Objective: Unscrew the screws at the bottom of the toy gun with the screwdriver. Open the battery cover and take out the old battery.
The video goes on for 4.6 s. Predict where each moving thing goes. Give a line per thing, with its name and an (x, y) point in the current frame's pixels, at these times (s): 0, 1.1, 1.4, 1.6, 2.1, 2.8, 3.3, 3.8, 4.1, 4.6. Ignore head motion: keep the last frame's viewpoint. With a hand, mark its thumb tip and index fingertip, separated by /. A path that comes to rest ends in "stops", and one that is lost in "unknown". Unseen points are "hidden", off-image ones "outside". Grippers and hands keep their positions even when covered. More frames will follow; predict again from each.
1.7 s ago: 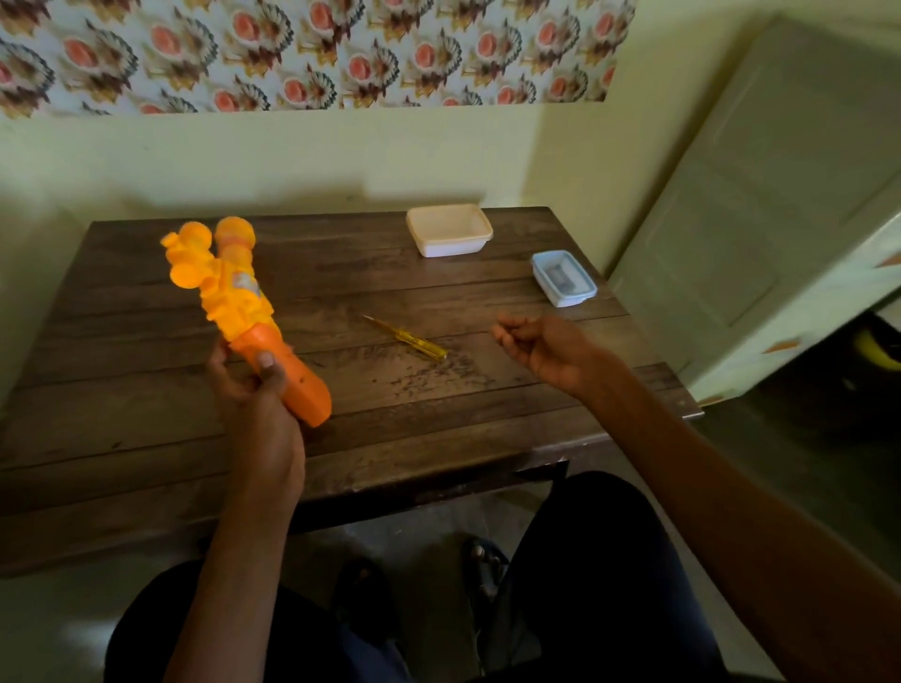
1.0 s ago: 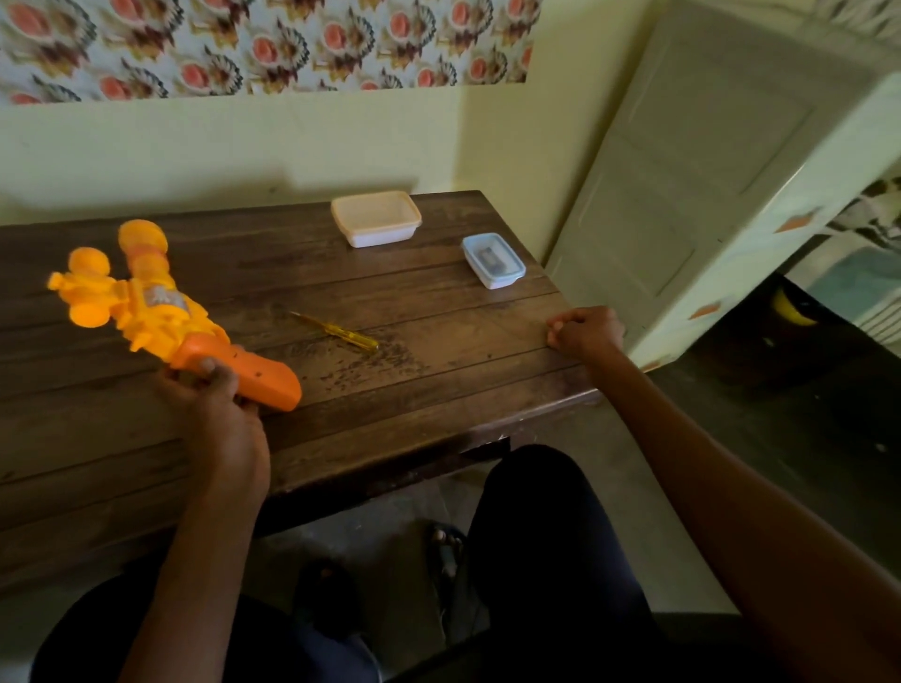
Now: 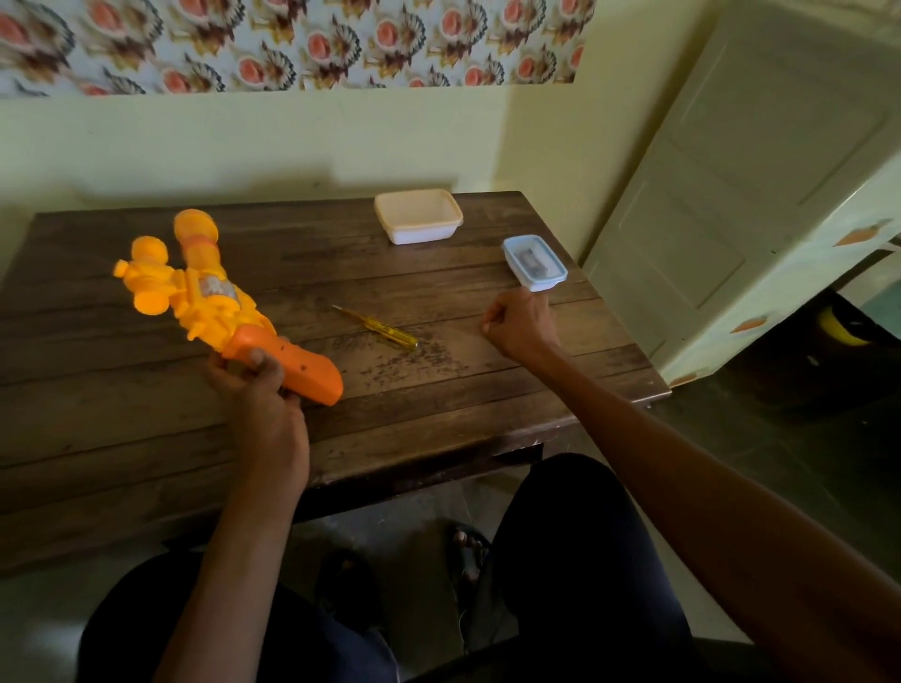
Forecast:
orange and yellow toy gun: (221, 308) (194, 337) (188, 337) (193, 333) (194, 339) (191, 338) (209, 341) (210, 342) (208, 340) (171, 334)
orange battery cover: (306, 369) (299, 362) (279, 375) (279, 370) (275, 380) (270, 386) (456, 328) (457, 353) (479, 346) hidden
yellow screwdriver: (380, 330) (380, 330) (380, 330) (380, 330) (380, 330) (380, 330) (380, 330) (380, 330) (361, 325) (233, 296)
copper and black AA battery: hidden hidden hidden hidden hidden hidden (297, 371) (298, 371) (296, 372) (255, 380)
copper and black AA battery: hidden hidden hidden hidden hidden hidden (296, 380) (297, 380) (295, 381) (252, 390)
left hand: (272, 354)/(231, 336) (217, 344)/(240, 341) (216, 343)/(236, 337) (220, 341)/(246, 338) (221, 350)/(239, 349) (219, 347)/(247, 335) (252, 353)/(244, 353) (263, 353)/(247, 350) (262, 357)/(256, 350) (169, 350)/(206, 348)
right hand: (493, 325)/(488, 328) (279, 385)/(276, 358) (261, 397)/(272, 363) (261, 397)/(270, 356) (266, 417)/(263, 362) (252, 422)/(268, 385) (427, 348)/(454, 330) (439, 329)/(447, 322) (381, 332)/(389, 325) (273, 286)/(274, 262)

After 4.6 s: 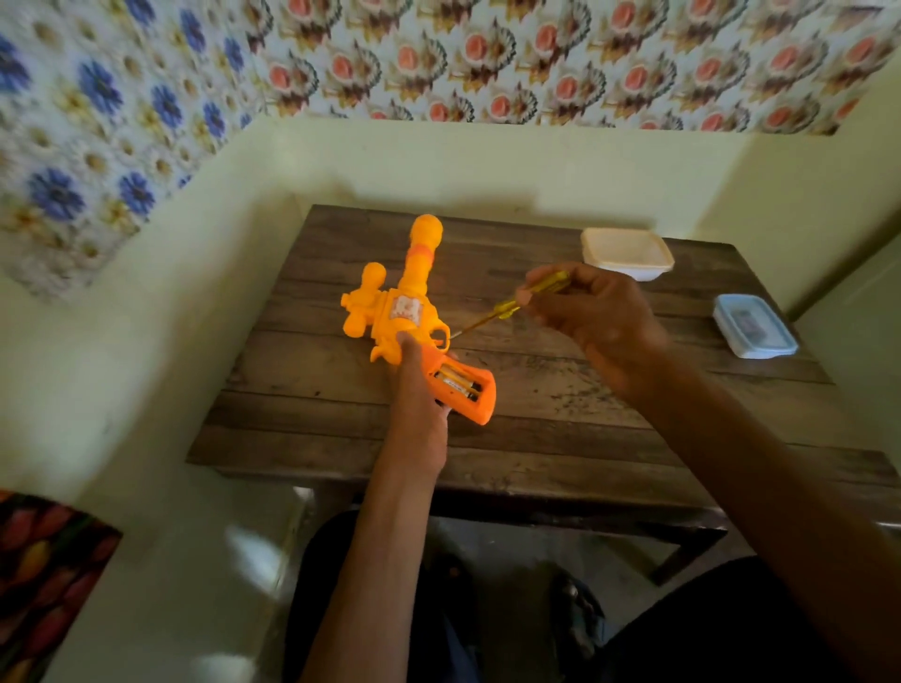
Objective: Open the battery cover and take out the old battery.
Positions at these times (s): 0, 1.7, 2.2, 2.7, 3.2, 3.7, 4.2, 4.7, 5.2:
orange and yellow toy gun: (407, 321) (421, 320) (423, 320) (425, 321) stops
yellow screwdriver: (510, 306) (426, 279) (461, 286) (507, 296) (545, 308) (537, 322) (568, 293) (561, 297) (518, 280)
copper and black AA battery: (459, 377) (471, 376) (476, 369) (482, 359) (533, 355) (521, 345) (523, 324) stops
copper and black AA battery: (455, 386) (468, 384) (469, 383) (470, 383) (471, 382) (473, 384) stops
left hand: (407, 335)/(424, 339) (422, 331)/(444, 334) unknown
right hand: (522, 301)/(522, 279) (421, 260)/(412, 259) unknown

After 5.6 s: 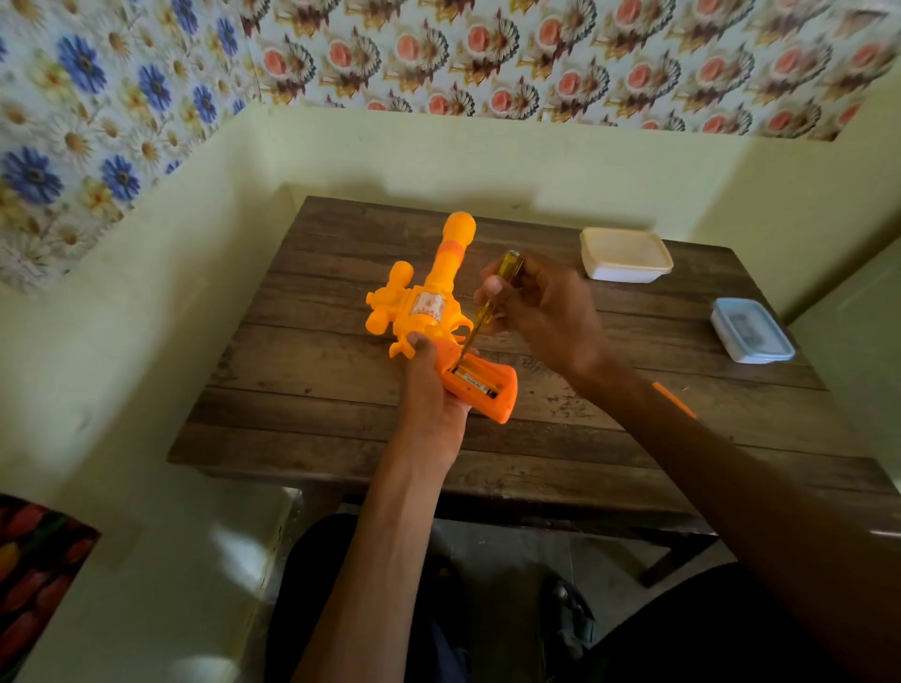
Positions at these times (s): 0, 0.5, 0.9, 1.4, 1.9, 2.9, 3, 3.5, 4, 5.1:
orange and yellow toy gun: (429, 317) (429, 316) (434, 314) (441, 317) (437, 270) (461, 244) (431, 255) (406, 276) (402, 273) (383, 324)
yellow screwdriver: (487, 306) (460, 299) (472, 300) (502, 356) (521, 423) (537, 387) (565, 310) (581, 340) (595, 367) (585, 381)
copper and black AA battery: (476, 383) (478, 385) (481, 382) (487, 391) hidden hidden hidden (505, 356) (500, 362) (520, 332)
left hand: (419, 329)/(446, 329) (429, 325)/(453, 306) (420, 329)/(455, 326) (425, 332)/(462, 328) (458, 303)/(437, 303) (480, 280)/(445, 263) (459, 292)/(431, 276) (428, 304)/(406, 290) (418, 307)/(400, 293) (425, 351)/(384, 337)
right hand: (484, 275)/(484, 283) (450, 277)/(450, 286) (474, 307)/(465, 323) (474, 387)/(484, 361) (501, 345)/(472, 362) (515, 313)/(506, 344) (536, 297)/(531, 332) (493, 367)/(506, 338) (501, 371)/(490, 336) (583, 383)/(579, 380)

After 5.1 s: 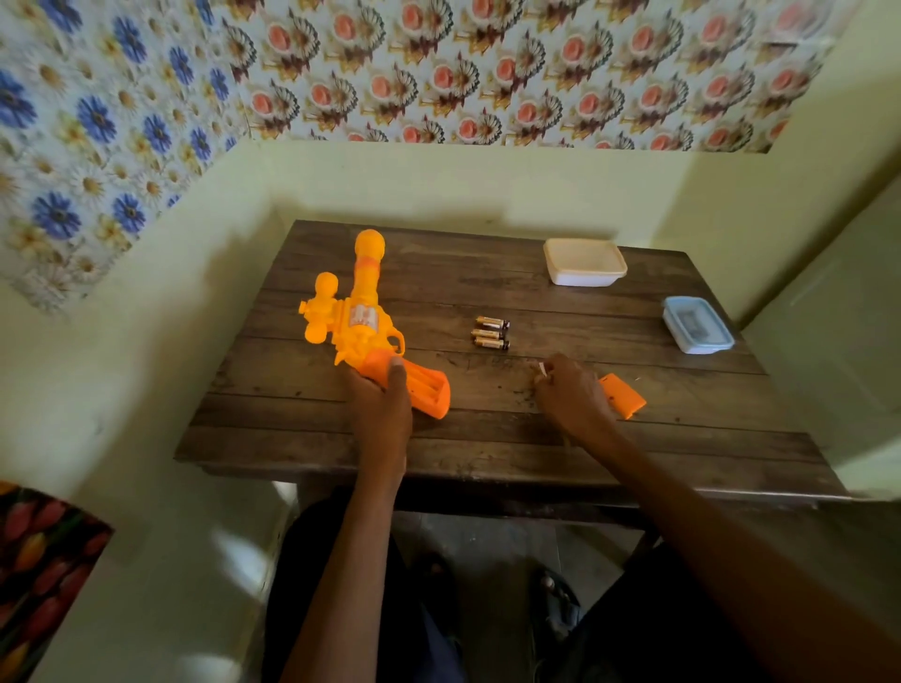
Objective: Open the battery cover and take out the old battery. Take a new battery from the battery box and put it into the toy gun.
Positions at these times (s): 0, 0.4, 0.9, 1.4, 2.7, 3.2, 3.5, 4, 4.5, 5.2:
orange and yellow toy gun: (363, 331) (360, 343) stops
yellow screwdriver: (543, 373) (543, 396) stops
copper and black AA battery: (493, 323) (493, 323) (493, 323) (493, 323) (493, 323) (493, 323) (493, 323) (493, 323) (493, 323) (463, 321)
copper and black AA battery: (489, 334) (489, 334) (489, 334) (489, 334) (489, 334) (489, 334) (489, 334) (489, 334) (489, 334) (463, 336)
copper and black AA battery: (491, 344) (491, 344) (491, 344) (491, 344) (491, 344) (491, 344) (491, 344) (491, 344) (491, 344) (451, 337)
large white plastic container: (584, 273) (584, 273) (584, 273) (584, 273) (532, 347) (504, 356) (480, 330) (449, 295) (426, 310) (420, 296)
beige-rimmed translucent lid: (584, 256) (584, 256) (584, 256) (584, 256) (556, 341) (526, 351) (534, 346) (551, 243) (524, 289) (512, 274)
left hand: (399, 352)/(364, 342) (399, 365)/(394, 378) (402, 371)/(405, 405) (542, 276)/(546, 285) (517, 286)/(582, 319) (503, 324)/(537, 353) unknown
right hand: (544, 376)/(542, 375) (528, 372)/(547, 363) (575, 362)/(569, 361) (634, 295)/(627, 305) (586, 308)/(572, 286) (521, 335)/(523, 272) (531, 333)/(546, 290) (570, 239)/(580, 229) (532, 325)/(531, 310) (455, 334)/(449, 315)

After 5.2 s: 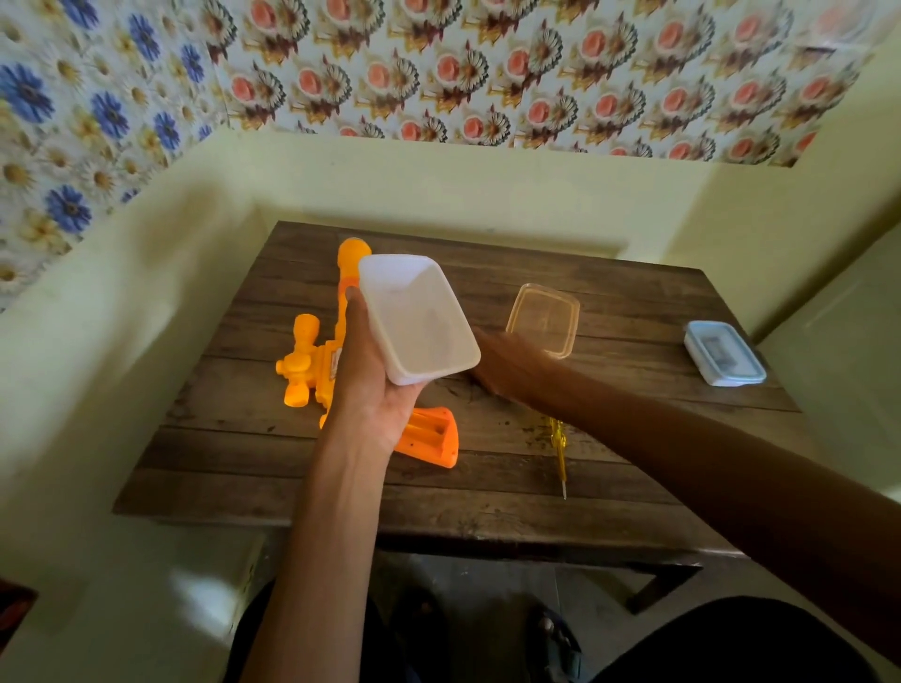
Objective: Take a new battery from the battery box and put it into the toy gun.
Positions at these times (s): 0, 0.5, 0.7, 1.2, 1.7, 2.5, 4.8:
copper and black AA battery: (466, 344) (439, 341) (428, 340) (439, 332) hidden hidden hidden
copper and black AA battery: (468, 361) (444, 362) (435, 363) (445, 358) hidden hidden hidden
copper and black AA battery: (454, 364) (419, 357) (405, 355) (421, 351) hidden hidden hidden
large white plastic container: (418, 318) (418, 348) (424, 344) (426, 337) (418, 335) (414, 341) (605, 277)
beige-rimmed translucent lid: (543, 321) (543, 321) (543, 321) (538, 313) (431, 297) (404, 324) (593, 264)
left hand: (373, 285)/(411, 283) (395, 304)/(429, 301) (410, 302)/(435, 298) (399, 308)/(426, 297) (376, 312)/(419, 301) (367, 296)/(412, 298) (522, 325)/(531, 319)
right hand: (455, 359)/(449, 335) (402, 298)/(422, 309) (426, 272)/(431, 297) (513, 335)/(595, 297) (456, 330)/(452, 305) (440, 321)/(427, 312) (638, 280)/(632, 294)

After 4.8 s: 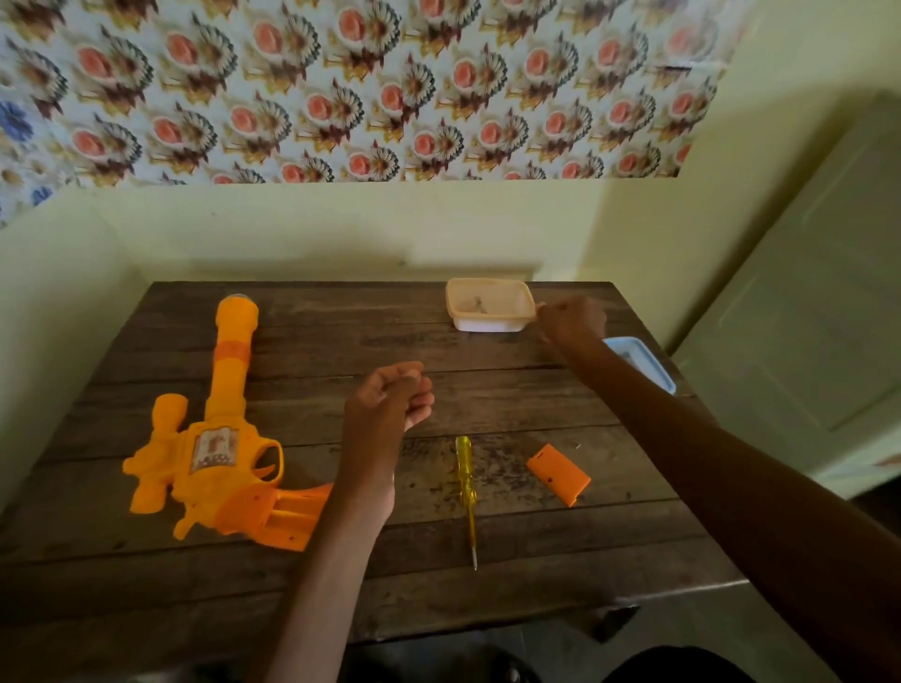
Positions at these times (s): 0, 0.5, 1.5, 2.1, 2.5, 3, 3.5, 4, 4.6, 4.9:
small white battery box: (642, 370) (621, 367) (422, 412) (405, 412) (400, 407) (373, 395) (389, 386) (430, 383) (392, 351) (405, 354)
blue-rimmed translucent lid: (642, 362) (622, 357) (421, 411) (397, 413) (394, 407) (405, 308) (480, 386) (516, 386) (516, 386) hidden
bunch of new AA batteries: hidden hidden hidden (396, 416) (392, 411) (367, 403) (385, 394) (419, 401) (460, 410) (467, 397)
left hand: (413, 376)/(423, 367) (471, 379)/(478, 368) (401, 357)/(433, 345) (399, 361)/(432, 357) (410, 354)/(437, 367) (345, 360)/(366, 363) (347, 355)/(382, 348) (425, 342)/(418, 331) (354, 337)/(358, 325) (366, 349)/(377, 328)
right hand: (541, 306)/(539, 320) (605, 391)/(647, 358) (413, 412)/(394, 351) (395, 404)/(383, 349) (393, 393)/(416, 356) (441, 295)/(457, 283) (482, 397)/(486, 392) (419, 348)/(394, 358) (437, 375)/(432, 382) (440, 355)/(439, 395)

